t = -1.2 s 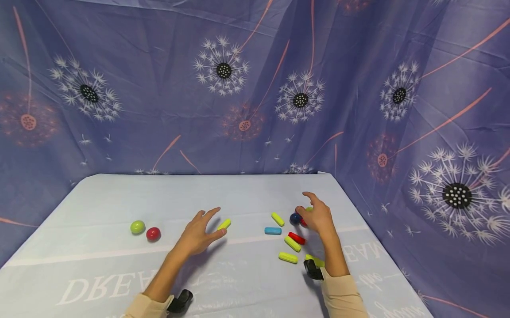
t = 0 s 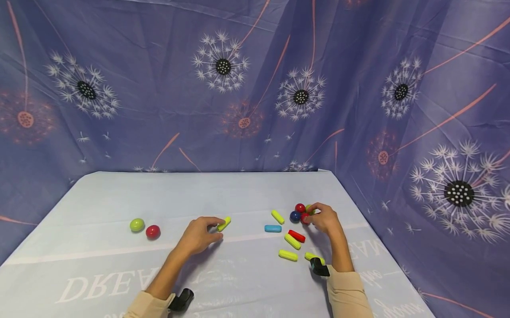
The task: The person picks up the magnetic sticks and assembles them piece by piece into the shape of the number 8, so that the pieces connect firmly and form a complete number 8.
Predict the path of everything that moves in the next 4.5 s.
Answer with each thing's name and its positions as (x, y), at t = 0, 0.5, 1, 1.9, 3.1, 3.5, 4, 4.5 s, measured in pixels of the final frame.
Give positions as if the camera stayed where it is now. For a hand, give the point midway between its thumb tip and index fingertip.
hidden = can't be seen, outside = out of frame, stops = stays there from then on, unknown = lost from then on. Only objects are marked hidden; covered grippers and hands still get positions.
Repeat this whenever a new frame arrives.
red magnetic ball: (305, 218) (305, 218) (305, 218) (292, 210) (250, 219) (244, 224) (241, 231) (239, 232)
left hand: (222, 231) (220, 235) (215, 237) (212, 236) (210, 238) (212, 238) (216, 239) (218, 239)
right hand: (308, 217) (307, 220) (307, 221) (292, 209) (248, 220) (241, 226) (237, 233) (236, 234)

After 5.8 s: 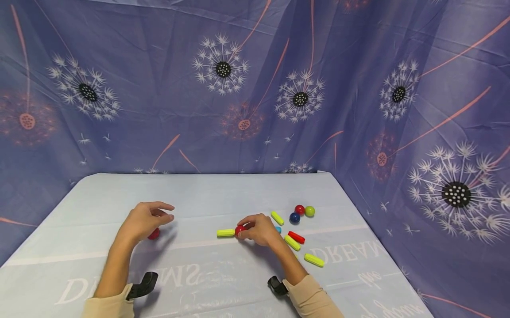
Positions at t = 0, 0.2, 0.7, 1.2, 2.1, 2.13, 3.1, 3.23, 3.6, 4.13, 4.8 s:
red magnetic ball: (154, 234) (154, 234) (154, 234) (154, 233) (171, 234) (173, 234) (203, 234) (204, 234) (208, 234) stops
left hand: (172, 216) (160, 219) (149, 228) (151, 234) (169, 236) (170, 236) (203, 236) (205, 236) (209, 236) (212, 237) (210, 233)

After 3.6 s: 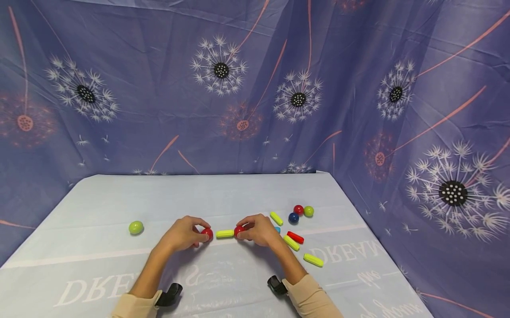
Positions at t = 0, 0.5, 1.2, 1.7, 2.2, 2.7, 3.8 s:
yellow magnetic stick: (225, 234) (225, 234) (225, 232) (223, 228) stops
blue magnetic stick: (277, 231) (277, 231) (277, 231) (277, 231) (277, 231) (268, 229) (264, 230)
left hand: (208, 237) (211, 237) (209, 234) (206, 230) stops
right hand: (236, 234) (236, 234) (238, 231) (259, 217) (268, 223) (271, 230) (266, 234)

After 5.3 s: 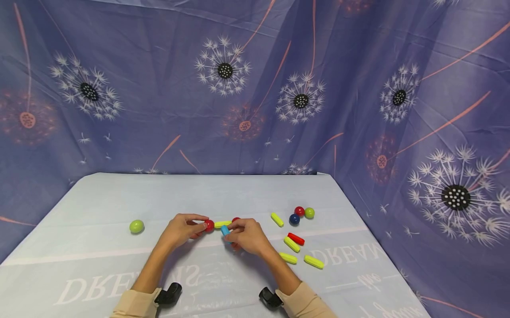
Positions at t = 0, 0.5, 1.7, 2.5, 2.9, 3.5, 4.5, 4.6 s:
blue magnetic stick: (226, 232) (222, 234) (212, 235) (209, 239) stops
right hand: (224, 237) (221, 238) (209, 237) (208, 242) (207, 244) stops

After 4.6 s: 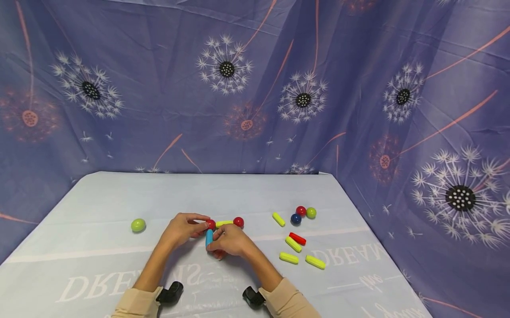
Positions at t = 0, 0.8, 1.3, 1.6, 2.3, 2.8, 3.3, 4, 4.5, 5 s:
left hand: (208, 225) (207, 225) (208, 225) (207, 225) (207, 225) (199, 222) (159, 207) (137, 206) (130, 213) (136, 222)
right hand: (209, 247) (212, 219) (210, 226) stops

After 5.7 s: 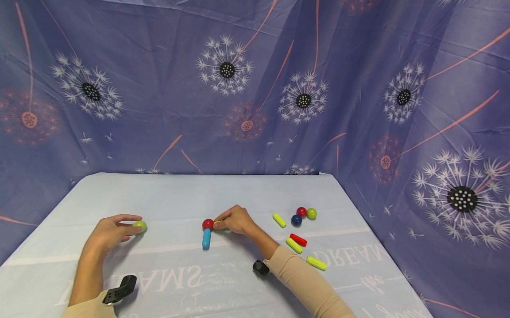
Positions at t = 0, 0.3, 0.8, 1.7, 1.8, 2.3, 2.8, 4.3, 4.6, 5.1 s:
red magnetic ball: (208, 224) (208, 224) (208, 225) (208, 224) (208, 224) (208, 224) (208, 224) (206, 221) (206, 217) (207, 212)
blue magnetic stick: (206, 239) (206, 239) (206, 239) (206, 238) (206, 238) (207, 237) (206, 236) (206, 231) (206, 227) (207, 223)
green magnetic ball: (140, 227) (144, 228) (157, 230) (190, 245) (192, 246) (199, 252) (203, 253) (206, 248) (205, 244) (206, 238)
left hand: (138, 225) (143, 226) (157, 230) (191, 246) (193, 248) (199, 254) (203, 255) (206, 249) (206, 245) (206, 239)
right hand: (213, 227) (213, 227) (213, 227) (213, 226) (213, 226) (212, 226) (212, 226) (222, 221) (229, 219) (229, 214)

